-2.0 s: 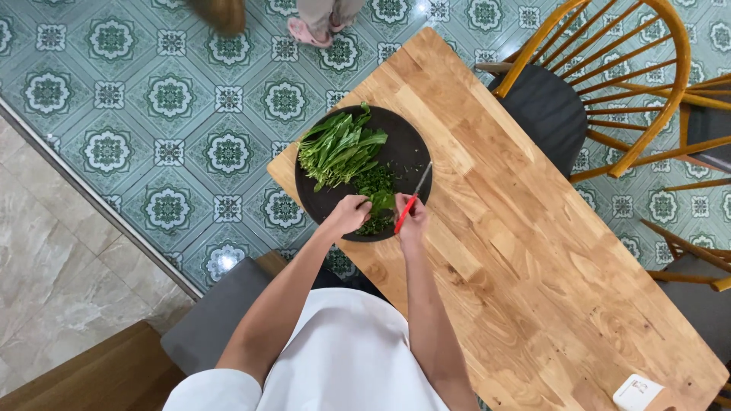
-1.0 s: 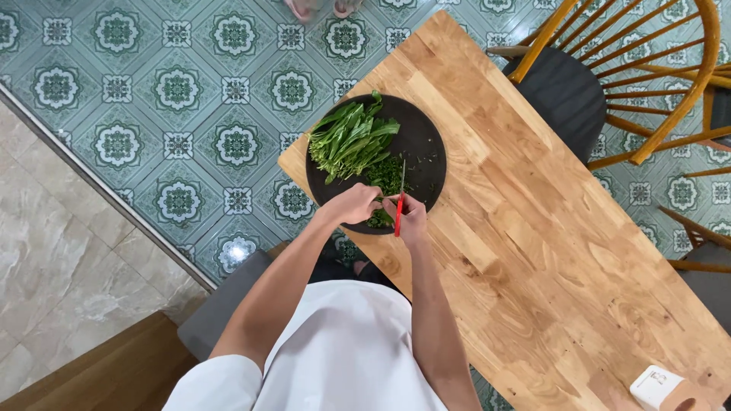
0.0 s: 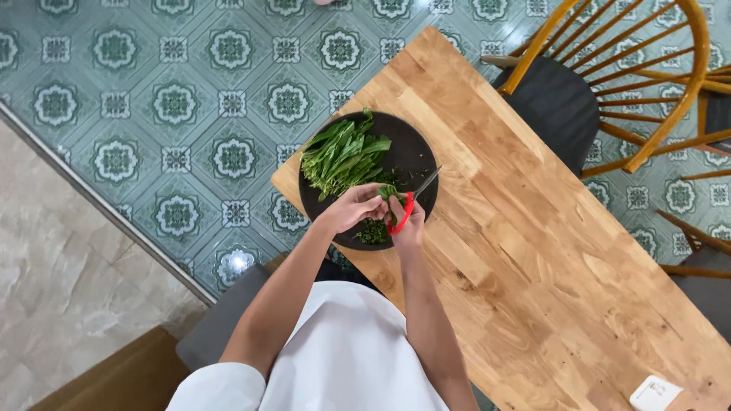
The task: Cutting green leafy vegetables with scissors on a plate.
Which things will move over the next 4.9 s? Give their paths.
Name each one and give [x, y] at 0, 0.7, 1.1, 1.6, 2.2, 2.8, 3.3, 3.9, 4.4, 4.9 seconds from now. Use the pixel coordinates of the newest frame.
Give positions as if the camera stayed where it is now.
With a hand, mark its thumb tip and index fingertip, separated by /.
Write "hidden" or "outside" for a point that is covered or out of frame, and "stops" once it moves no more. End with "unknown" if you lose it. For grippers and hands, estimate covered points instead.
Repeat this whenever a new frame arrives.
red-handled scissors: [412, 199] [398, 197] [410, 194] [401, 192] [397, 191] [396, 191] [404, 192] [384, 207] [382, 212] [383, 214]
small bunch of green leaves: [387, 193] [377, 186] [382, 194] [376, 200] [375, 197] [361, 208] [374, 198] [371, 185] stops
left hand: [381, 197]/[391, 193] [381, 188]/[383, 197] [377, 198]/[371, 198] [381, 203]/[367, 207] [380, 201]/[372, 208] [374, 191]/[373, 210] [376, 196]/[370, 207] [371, 183]/[365, 194] stops
right hand: [393, 198]/[392, 198] [383, 199]/[381, 193] [393, 193]/[392, 194] [383, 195]/[384, 197] [384, 195]/[379, 195] [379, 194]/[381, 196] [388, 196]/[389, 192] [381, 213]/[375, 215] [379, 217]/[372, 220] [381, 219]/[377, 222]

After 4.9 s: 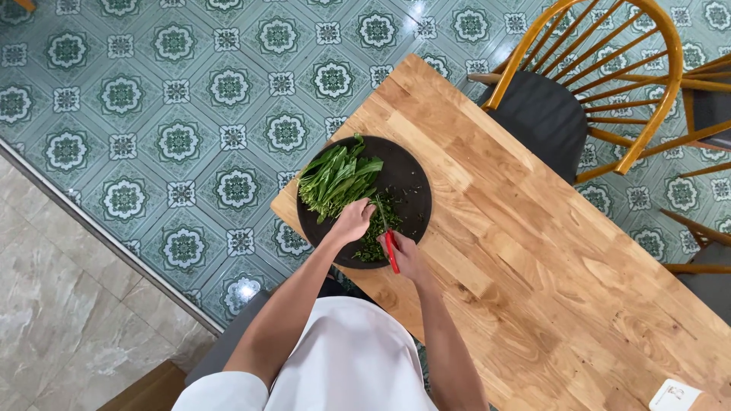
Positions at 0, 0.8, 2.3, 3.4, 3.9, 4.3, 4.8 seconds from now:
red-handled scissors: [387, 233] [388, 231] [393, 237] [376, 243] [379, 243] stops
small bunch of green leaves: [373, 204] [375, 207] [386, 206] [381, 213] [378, 217] stops
left hand: [373, 205]/[366, 215] [373, 209]/[369, 219] [386, 207]/[378, 218] [381, 211]/[378, 209] [377, 218]/[377, 215] stops
right hand: [386, 238]/[382, 241] [383, 234]/[379, 243] [387, 240]/[383, 248] [370, 240]/[361, 248] [372, 243]/[363, 246] [373, 244]/[365, 250] [375, 244]/[368, 252]

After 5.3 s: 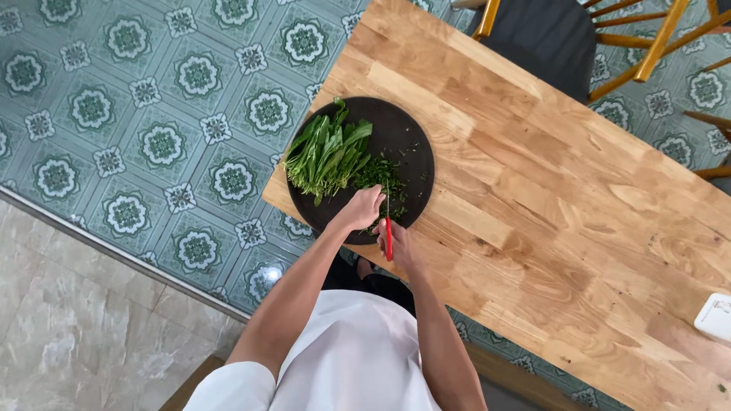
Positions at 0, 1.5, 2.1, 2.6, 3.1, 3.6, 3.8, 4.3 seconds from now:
red-handled scissors: [388, 220] [389, 214] stops
right hand: [383, 220]/[375, 234] [383, 213]/[381, 225] [380, 211]/[377, 227] [381, 213]/[384, 217] [385, 207]/[383, 221] [385, 207]/[382, 225] [387, 205]/[381, 218] [384, 210]/[391, 223]

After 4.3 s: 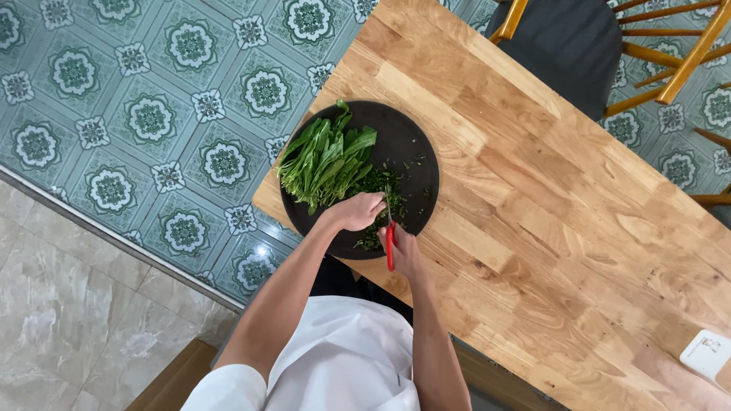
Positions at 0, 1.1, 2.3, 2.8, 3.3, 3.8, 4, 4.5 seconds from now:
red-handled scissors: [389, 226] [388, 232] [391, 236] [408, 219] stops
small bunch of green leaves: [385, 200] [381, 208] [383, 210] [386, 207] [389, 218] [380, 217] [385, 218] [390, 209]
left hand: [384, 203]/[377, 212] [381, 211]/[373, 221] [384, 212]/[376, 220] [380, 215]/[377, 211] [388, 230]/[380, 220] [382, 216]/[381, 230] [386, 220]/[383, 228] [388, 211]/[389, 209]
right hand: [381, 228]/[388, 241] [378, 236]/[382, 241] [379, 241]/[380, 238] [397, 222]/[390, 223] [392, 216]/[388, 218] [387, 216]/[388, 212] [391, 218]/[391, 215] [400, 211]/[391, 215]

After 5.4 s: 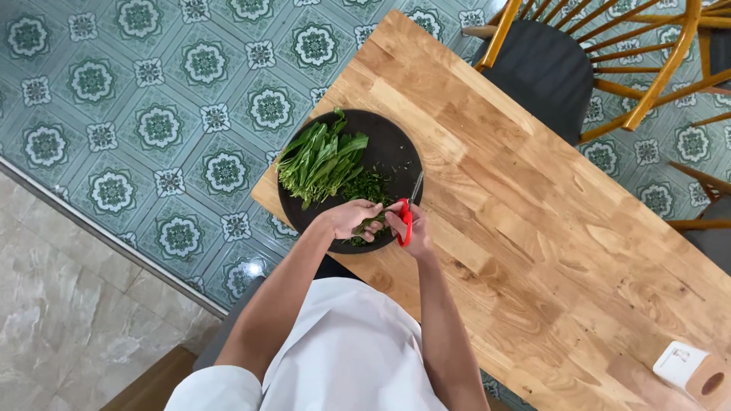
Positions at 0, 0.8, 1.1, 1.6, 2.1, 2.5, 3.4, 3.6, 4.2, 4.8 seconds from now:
red-handled scissors: [408, 207] [384, 217] [382, 214] [382, 215] [380, 214] [381, 213] [383, 216] [383, 216] [381, 214] [378, 214]
small bunch of green leaves: [372, 220] [371, 193] [371, 189] [371, 186] stops
left hand: [383, 204]/[382, 218] [371, 188]/[373, 202] [368, 182]/[372, 191] [367, 179]/[371, 189] [370, 178]/[370, 188] [370, 178]/[371, 188] [370, 174]/[371, 184] [370, 177]/[372, 188] [376, 180]/[379, 189] [372, 180]/[373, 187]
right hand: [387, 213]/[389, 211] [371, 223]/[377, 218] [371, 218]/[374, 218] [372, 214]/[374, 222] [371, 215]/[373, 223] [373, 213]/[374, 225] [374, 216]/[371, 229] [375, 216]/[372, 227] [373, 212]/[374, 225] [371, 215]/[368, 228]

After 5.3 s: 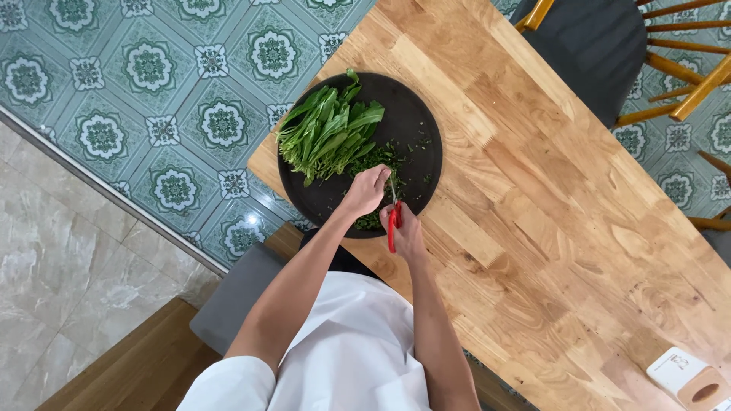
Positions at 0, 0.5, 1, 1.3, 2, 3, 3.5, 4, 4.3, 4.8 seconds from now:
left hand: [387, 168]/[386, 178] [388, 171]/[390, 181] [388, 169]/[385, 180] [387, 169]/[384, 180] [388, 170]/[387, 188] [389, 171]/[385, 189] [391, 171]/[389, 188] [389, 167]/[385, 187] [388, 165]/[381, 187] [393, 174]/[389, 194]
right hand: [382, 212]/[388, 213] [382, 208]/[389, 219] [382, 206]/[382, 222] [380, 206]/[382, 223] [381, 212]/[397, 206] [377, 215]/[400, 213] [383, 207]/[398, 215] [382, 206]/[398, 218] [381, 205]/[396, 223] [390, 196]/[388, 204]

